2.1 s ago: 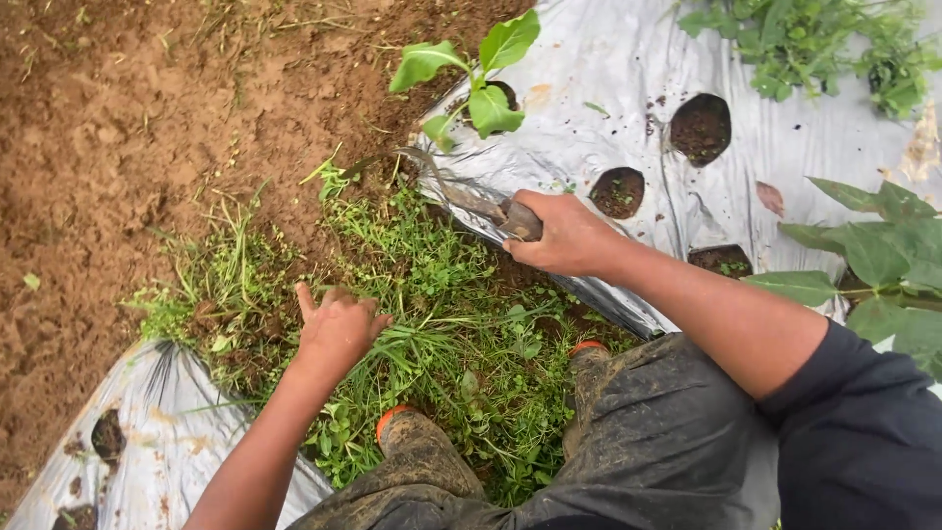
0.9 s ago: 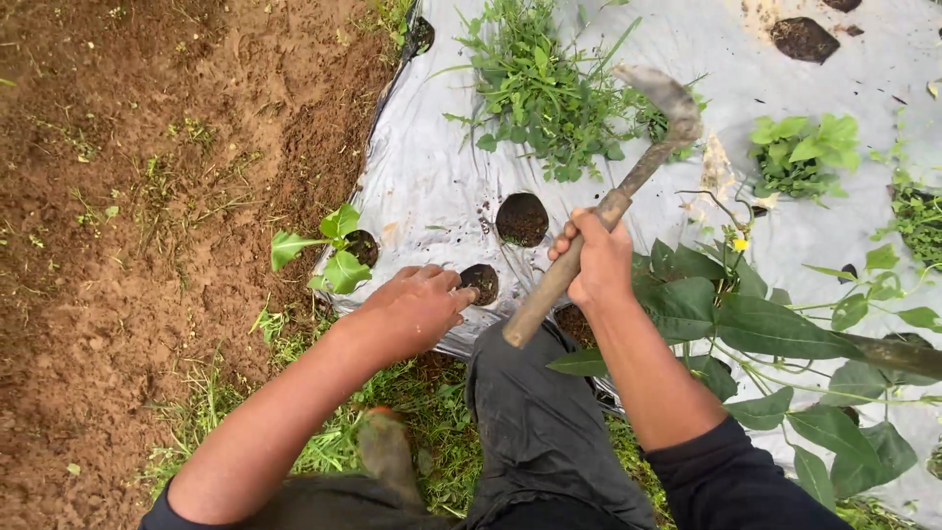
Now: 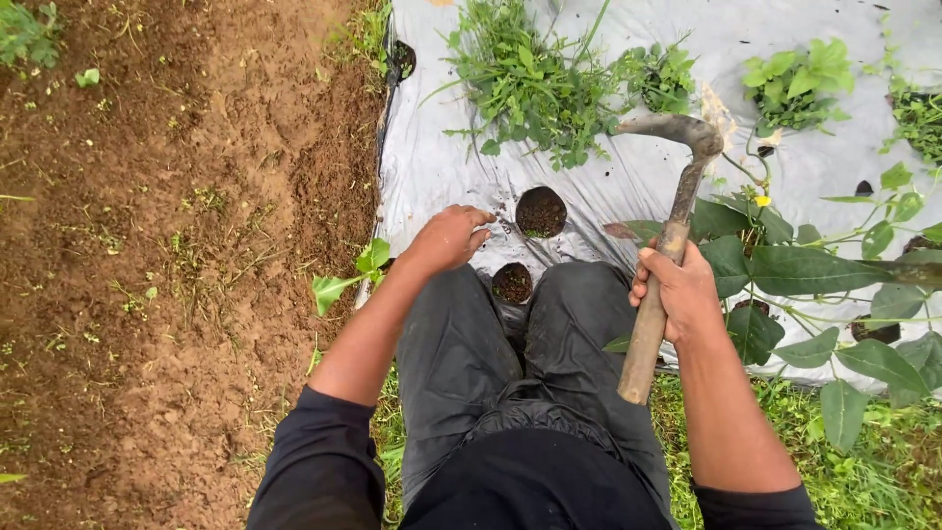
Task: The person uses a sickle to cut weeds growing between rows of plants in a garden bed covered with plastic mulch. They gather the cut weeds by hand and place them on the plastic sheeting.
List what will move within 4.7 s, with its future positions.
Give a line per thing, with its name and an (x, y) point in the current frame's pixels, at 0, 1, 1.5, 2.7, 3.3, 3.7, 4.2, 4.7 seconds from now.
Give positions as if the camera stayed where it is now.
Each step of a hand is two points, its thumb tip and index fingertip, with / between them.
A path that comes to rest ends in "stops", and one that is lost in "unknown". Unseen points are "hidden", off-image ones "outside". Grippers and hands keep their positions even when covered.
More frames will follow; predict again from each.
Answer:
sickle with wooden handle: (676, 231) (649, 140) (646, 141) (597, 112) (577, 115) (585, 120) (580, 120) (592, 117)
bunch of green weeds: (497, 62) (497, 62) (487, 60) (483, 64) (482, 73) stops
left hand: (489, 234)/(491, 224) (531, 93)/(557, 57) (503, 94)/(526, 88) (535, 55)/(524, 53) (520, 82)/(519, 76) (516, 83)/(519, 80) (521, 88)/(519, 93) (513, 96)/(518, 94)
right hand: (642, 253)/(651, 245) (618, 160)/(629, 152) (616, 165)/(627, 156) (579, 130)/(593, 129) (562, 122)/(580, 134) (570, 125)/(586, 135) (567, 131)/(585, 141) (575, 128)/(591, 138)

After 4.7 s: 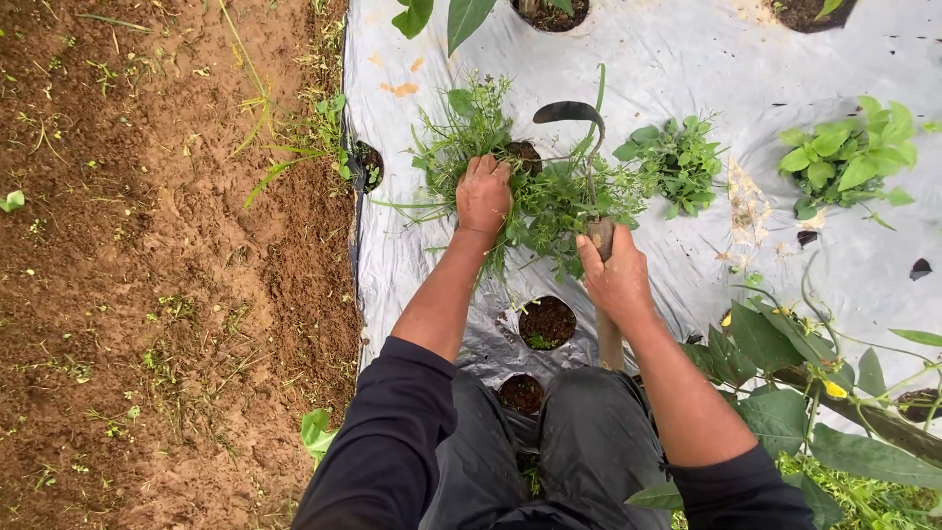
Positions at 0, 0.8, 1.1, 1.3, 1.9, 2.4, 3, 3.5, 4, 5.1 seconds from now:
sickle with wooden handle: (598, 222) (615, 242) (620, 243) (629, 249) (615, 257) (596, 249) (611, 247) (608, 244) (604, 211) (594, 188)
bunch of green weeds: (464, 155) (469, 161) (470, 152) (470, 153) (465, 152) (467, 145) (458, 141) (456, 191) (452, 199) (454, 211)
left hand: (500, 179)/(505, 177) (499, 215)/(496, 210) (515, 167)/(506, 165) (536, 179)/(535, 161) (514, 154)/(506, 149) (489, 159)/(479, 161) (544, 105)/(530, 100) (508, 181)/(499, 168) (505, 174)/(499, 168) (504, 202)/(505, 197)
right hand: (578, 238)/(597, 243) (594, 259)/(609, 265) (600, 261)/(613, 265) (608, 265)/(618, 269) (595, 276)/(607, 283) (577, 265)/(590, 270) (589, 262)/(601, 272) (586, 262)/(600, 268) (582, 232)/(609, 232) (576, 216)/(609, 212)

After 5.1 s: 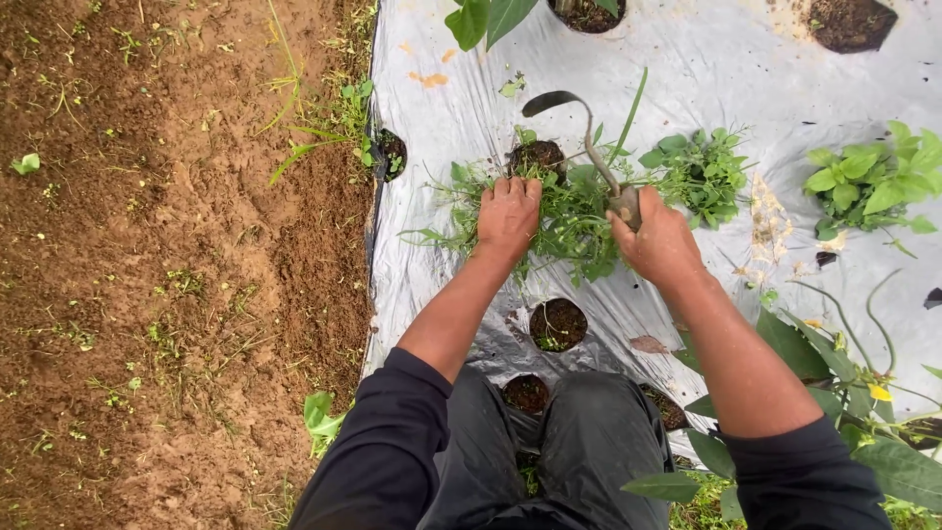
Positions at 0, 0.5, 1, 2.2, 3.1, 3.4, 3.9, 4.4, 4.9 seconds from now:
sickle with wooden handle: (620, 193) (622, 210) (639, 228) (632, 434) (616, 453) (560, 451) (482, 501) outside outside
bunch of green weeds: (474, 206) (474, 209) (478, 208) (579, 445) (576, 446) (533, 462) (462, 523) outside outside
left hand: (525, 200)/(526, 195) (525, 198)/(523, 194) (499, 199)/(490, 204) (567, 424)/(571, 432) (561, 446)/(558, 427) (524, 468)/(525, 455) outside outside outside
right hand: (599, 220)/(632, 219) (615, 240)/(637, 236) (620, 252)/(642, 254) (576, 462)/(618, 447) (577, 491)/(603, 462) (534, 489)/(555, 463) outside/(487, 506) outside outside

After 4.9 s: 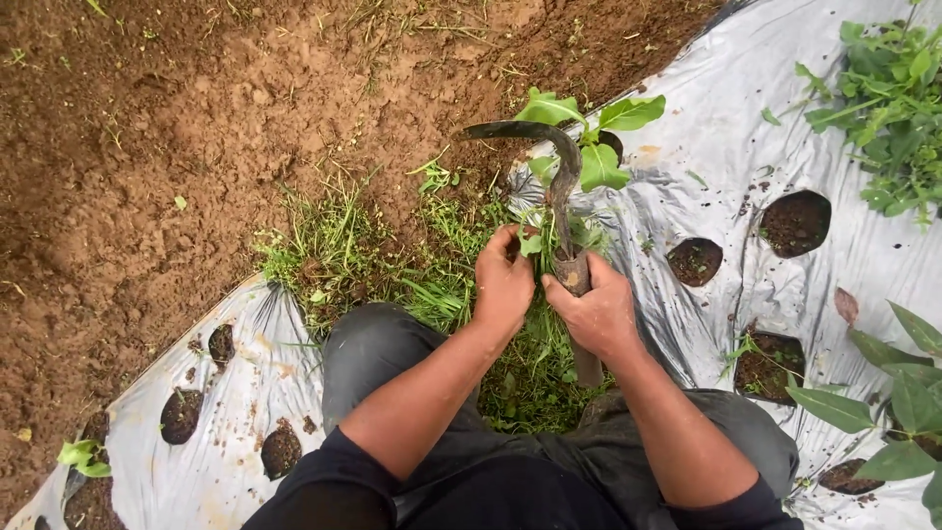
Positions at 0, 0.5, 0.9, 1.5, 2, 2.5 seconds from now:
sickle with wooden handle: (568, 256) (578, 246) (581, 244) (655, 221) (641, 220) (603, 245)
bunch of green weeds: (542, 243) (553, 229) (560, 230) (526, 225) (544, 232) (556, 237)
left hand: (527, 264)/(529, 234) (561, 248)/(558, 231) (568, 245)/(573, 238) (508, 222)/(517, 228) (530, 229)/(545, 234) (535, 235)/(546, 238)
right hand: (549, 281)/(567, 281) (563, 277)/(572, 272) (564, 276)/(571, 266) (614, 240)/(633, 227) (605, 245)/(622, 234) (574, 271)/(585, 259)

